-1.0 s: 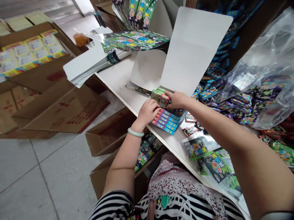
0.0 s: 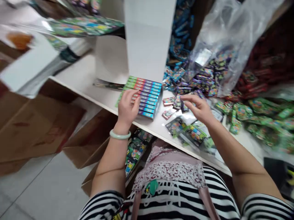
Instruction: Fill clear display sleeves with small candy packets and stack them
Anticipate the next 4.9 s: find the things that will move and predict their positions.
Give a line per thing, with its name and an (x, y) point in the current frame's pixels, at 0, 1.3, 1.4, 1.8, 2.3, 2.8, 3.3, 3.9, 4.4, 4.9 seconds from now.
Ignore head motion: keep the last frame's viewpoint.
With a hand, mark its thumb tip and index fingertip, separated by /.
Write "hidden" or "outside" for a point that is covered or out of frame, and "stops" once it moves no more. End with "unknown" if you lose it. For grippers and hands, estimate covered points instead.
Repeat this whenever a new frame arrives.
clear sleeve with green-black printed card: (179, 125) (198, 122) (197, 121) (199, 120) (199, 128) (205, 122) (209, 123) (207, 136) (209, 141) (212, 143)
left hand: (142, 99)/(142, 94) (190, 115)/(192, 115) (191, 117)/(194, 117) (192, 119)/(194, 118) (198, 126)/(199, 124) (201, 117)/(201, 113) (205, 130)/(201, 125) (212, 124)/(207, 116) (208, 122)/(206, 123) (214, 128)/(213, 127)
right hand: (186, 103)/(181, 100) (212, 114)/(209, 113) (212, 116)/(210, 113) (206, 122)/(208, 120) (204, 130)/(201, 130) (228, 122)/(231, 109) (216, 125)/(213, 123) (218, 134)/(222, 123) (227, 131)/(224, 134) (227, 132)/(226, 133)

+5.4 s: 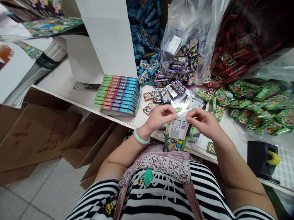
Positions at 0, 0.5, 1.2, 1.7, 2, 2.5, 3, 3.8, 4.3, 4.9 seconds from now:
clear sleeve with green-black printed card: (177, 133) (175, 133) (168, 124) (169, 123) (169, 114) stops
white sticker sheet: (204, 142) (204, 142) (204, 142) (204, 142) (205, 141) (208, 136) (209, 130) (207, 126) (201, 135) (198, 135)
left hand: (178, 116)/(174, 117) (174, 117)/(174, 116) (168, 108)/(168, 107) (177, 109)/(176, 104) (202, 137)/(205, 134) (210, 131)/(210, 127) (211, 126)/(209, 122) (216, 121)/(213, 114) (214, 121)/(206, 118) (212, 124)/(207, 120)
right hand: (184, 117)/(187, 119) (185, 121)/(183, 119) (215, 125)/(213, 122) (231, 144)/(230, 140) (227, 143)/(231, 138) (234, 139)/(236, 135) (231, 135)/(232, 130) (235, 133)/(235, 126) (234, 132)/(232, 131) (229, 134)/(229, 134)

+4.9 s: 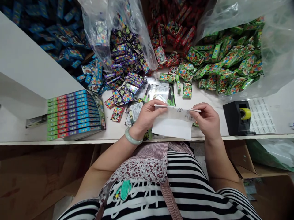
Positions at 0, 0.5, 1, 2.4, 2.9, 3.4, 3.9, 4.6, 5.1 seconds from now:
white sticker sheet: (174, 121) (172, 121) (172, 125) (172, 126) (173, 130) (172, 124) (171, 122) (179, 119) (187, 125)
green candy packet: (197, 125) (197, 125) (197, 125) (197, 125) (197, 125) (197, 125) (197, 125) (204, 117) (190, 124)
left hand: (168, 109)/(164, 107) (167, 110)/(165, 109) (168, 110)/(164, 114) (171, 116)/(170, 115) (171, 116)/(166, 118) (166, 110)/(163, 111) (166, 111)/(162, 110) (172, 112)/(168, 109) (179, 114)/(180, 115)
right hand: (190, 112)/(191, 111) (184, 116)/(187, 113) (182, 116)/(184, 119) (177, 116)/(179, 117) (178, 116)/(180, 119) (188, 113)/(188, 106) (189, 113)/(192, 114) (207, 124)/(208, 116) (198, 127)/(193, 122)

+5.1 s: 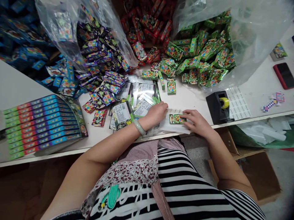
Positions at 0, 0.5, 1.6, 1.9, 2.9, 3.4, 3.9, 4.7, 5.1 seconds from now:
clear sleeve with green-black printed card: (123, 116) (123, 116) (128, 128) (114, 137) (110, 142) (115, 139) (122, 134) (128, 120) (128, 120)
left hand: (165, 111)/(167, 111) (165, 111)/(167, 109) (118, 114)/(118, 110) (104, 126)/(100, 118) (95, 129)/(104, 129) (107, 128)/(105, 124) (108, 126)/(110, 121) (106, 123)/(102, 119) (130, 128)/(124, 111)
right hand: (184, 121)/(180, 117) (188, 111)/(188, 111) (126, 109)/(126, 102) (113, 120)/(105, 109) (88, 130)/(103, 126) (102, 123)/(107, 122) (123, 117)/(122, 116) (174, 89)/(175, 81) (176, 94)/(172, 86)

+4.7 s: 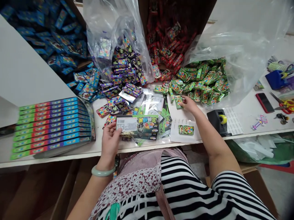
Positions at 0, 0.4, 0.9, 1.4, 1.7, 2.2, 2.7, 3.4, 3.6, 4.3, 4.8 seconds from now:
clear sleeve with green-black printed card: (139, 127) (141, 127) (142, 124) (143, 126) (143, 126) (143, 126) (141, 128) (143, 128) (141, 126) (138, 126) (138, 137)
green candy packet: (179, 102) (179, 105) (181, 106) (157, 117) (158, 123) (156, 119) (154, 118) (151, 126) (145, 123) hidden hidden
left hand: (122, 128)/(115, 124) (142, 134)/(139, 118) (143, 134)/(138, 113) (142, 137)/(137, 115) (143, 137)/(137, 114) (144, 139)/(137, 115) (144, 141)/(136, 116) (147, 142)/(140, 118) (145, 140)/(134, 117) (143, 141)/(132, 117) (141, 154)/(129, 124)
right hand: (180, 104)/(181, 97) (182, 108)/(179, 101) (179, 109)/(181, 99) (161, 121)/(150, 107) (163, 127)/(150, 118) (161, 125)/(152, 114) (159, 124)/(151, 112) (157, 134)/(145, 120) (152, 130)/(148, 115) (151, 119)/(148, 109) (148, 111)/(146, 108)

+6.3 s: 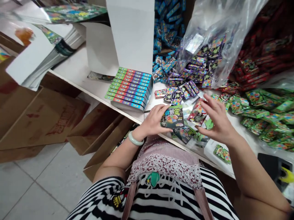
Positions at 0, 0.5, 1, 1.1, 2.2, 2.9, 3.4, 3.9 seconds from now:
clear sleeve with green-black printed card: (173, 117) (181, 123) (176, 122) (176, 123) (182, 119) (184, 121) (178, 118) (169, 119)
red candy packet: (198, 114) (194, 127) hidden hidden hidden hidden hidden hidden
purple candy packet: (177, 98) (177, 98) (177, 98) (177, 97) (200, 116) (194, 122) hidden hidden
left hand: (173, 133)/(171, 104) (179, 138)/(182, 111) (175, 138)/(177, 109) (174, 138)/(176, 109) (181, 133)/(181, 107) (182, 136)/(184, 109) (178, 134)/(178, 106) (170, 134)/(168, 106)
right hand: (196, 125)/(200, 101) (195, 136)/(192, 115) (184, 101)/(183, 95) (177, 100)/(175, 88) (202, 121)/(210, 106) (193, 126)/(193, 114) (195, 111)/(191, 108) (177, 93)/(175, 93)

